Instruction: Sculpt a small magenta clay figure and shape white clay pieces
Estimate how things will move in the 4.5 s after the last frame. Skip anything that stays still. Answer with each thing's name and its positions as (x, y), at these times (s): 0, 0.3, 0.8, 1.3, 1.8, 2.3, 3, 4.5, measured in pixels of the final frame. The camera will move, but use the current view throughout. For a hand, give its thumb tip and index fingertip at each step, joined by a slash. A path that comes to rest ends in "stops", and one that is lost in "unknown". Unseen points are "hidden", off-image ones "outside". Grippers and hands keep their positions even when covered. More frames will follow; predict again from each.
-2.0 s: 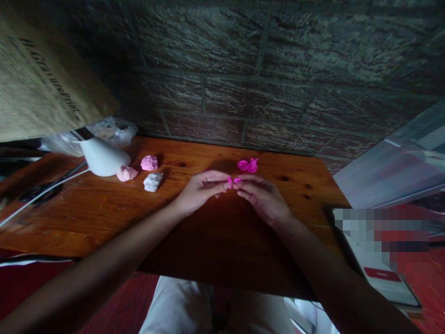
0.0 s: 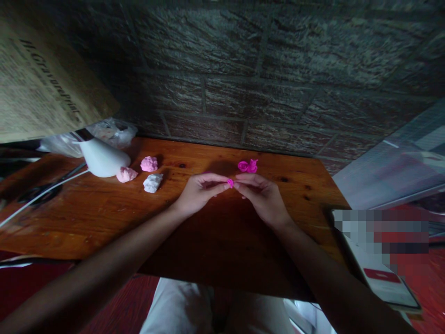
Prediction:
left hand: (232, 187)/(231, 182) (232, 189)/(232, 183) (232, 187)/(234, 182) (231, 187)/(230, 181) (232, 189)/(230, 180) (231, 188)/(231, 181) (230, 185)/(230, 181) (233, 195)/(229, 191)
right hand: (233, 185)/(234, 178) (233, 185)/(234, 179) (234, 184)/(234, 179) (231, 188)/(231, 181) (232, 186)/(230, 182) (232, 186)/(228, 181) (232, 185)/(228, 183) (233, 192)/(225, 185)

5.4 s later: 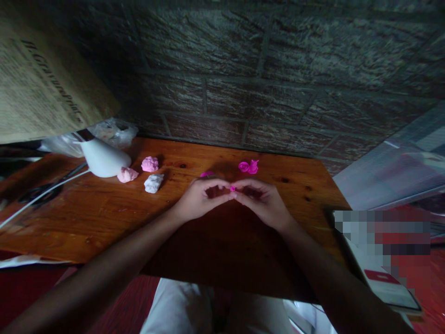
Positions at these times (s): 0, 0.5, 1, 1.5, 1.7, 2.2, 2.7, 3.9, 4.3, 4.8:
small magenta clay piece: (233, 189) (233, 198) stops
magenta clay lump: (207, 174) (211, 178) (229, 186) (227, 186) (227, 184) (225, 190) (226, 181) (209, 176) (225, 182) (227, 189)
left hand: (234, 197)/(233, 191) (213, 184)/(218, 176) (229, 195)/(233, 181) (231, 196)/(232, 181) (230, 191)/(232, 181) (230, 196)/(233, 190) (230, 186)/(230, 179) (213, 181)/(216, 173) (228, 191)/(230, 180) (230, 196)/(234, 187)
right hand: (232, 195)/(229, 188) (232, 201)/(229, 199) (237, 187)/(232, 180) (236, 191)/(231, 182) (235, 192)/(230, 182) (235, 195)/(229, 194) (255, 173)/(255, 174) (242, 185)/(239, 178) (235, 186)/(233, 181) (237, 195)/(232, 192)

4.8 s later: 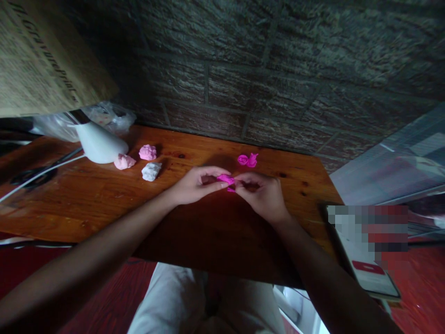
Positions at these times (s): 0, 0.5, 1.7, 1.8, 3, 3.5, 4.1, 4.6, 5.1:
small magenta clay piece: (231, 190) (231, 190) (232, 189) (232, 187) (227, 159) (232, 165) stops
magenta clay lump: (226, 179) (221, 169) (190, 164) stops
left hand: (228, 187)/(233, 178) (223, 175)/(224, 167) (234, 194)/(237, 196) (232, 193)/(236, 194) (234, 164)/(228, 159) (238, 172)/(232, 165) (238, 175)/(235, 164) (237, 176)/(233, 168) (238, 177)/(231, 169)
right hand: (236, 186)/(230, 183) (249, 169)/(245, 167) (254, 171)/(246, 169) (252, 172)/(246, 172) (254, 169)/(248, 167) (248, 177)/(244, 168) (245, 175)/(241, 166) (242, 179)/(240, 177) (244, 176)/(239, 168)

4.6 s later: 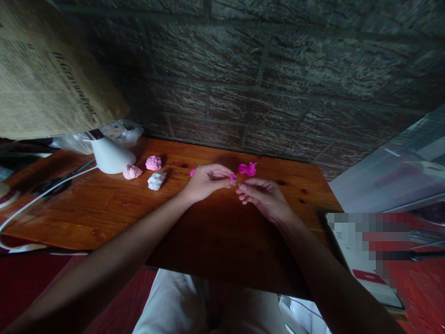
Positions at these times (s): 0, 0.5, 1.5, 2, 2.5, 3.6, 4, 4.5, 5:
right hand: (240, 188)/(238, 186) (241, 186)/(237, 178) (240, 190)/(238, 183) (243, 189)/(242, 179) (242, 187)/(239, 184) (244, 184)/(241, 178) (245, 182)/(242, 181) stops

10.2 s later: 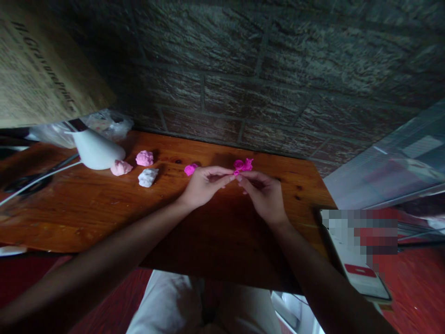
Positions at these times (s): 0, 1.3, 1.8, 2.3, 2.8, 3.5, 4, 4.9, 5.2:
small magenta clay piece: (236, 173) (234, 171) (233, 172) (232, 172) (235, 172) (234, 172) (234, 178) (231, 196) hidden
left hand: (237, 180)/(235, 175) (233, 176)/(235, 168) (235, 181)/(235, 175) (237, 180)/(236, 175) (235, 176)/(239, 174) (238, 180)/(237, 179) (239, 184)/(232, 179) (240, 204)/(239, 202) (240, 205)/(239, 205)
right hand: (237, 177)/(236, 175) (236, 180)/(233, 177) (235, 181)/(234, 178) (234, 181)/(233, 180) (236, 179)/(235, 178) (234, 183)/(231, 182) (238, 180)/(236, 175) (253, 161)/(252, 159) (244, 154)/(240, 153)

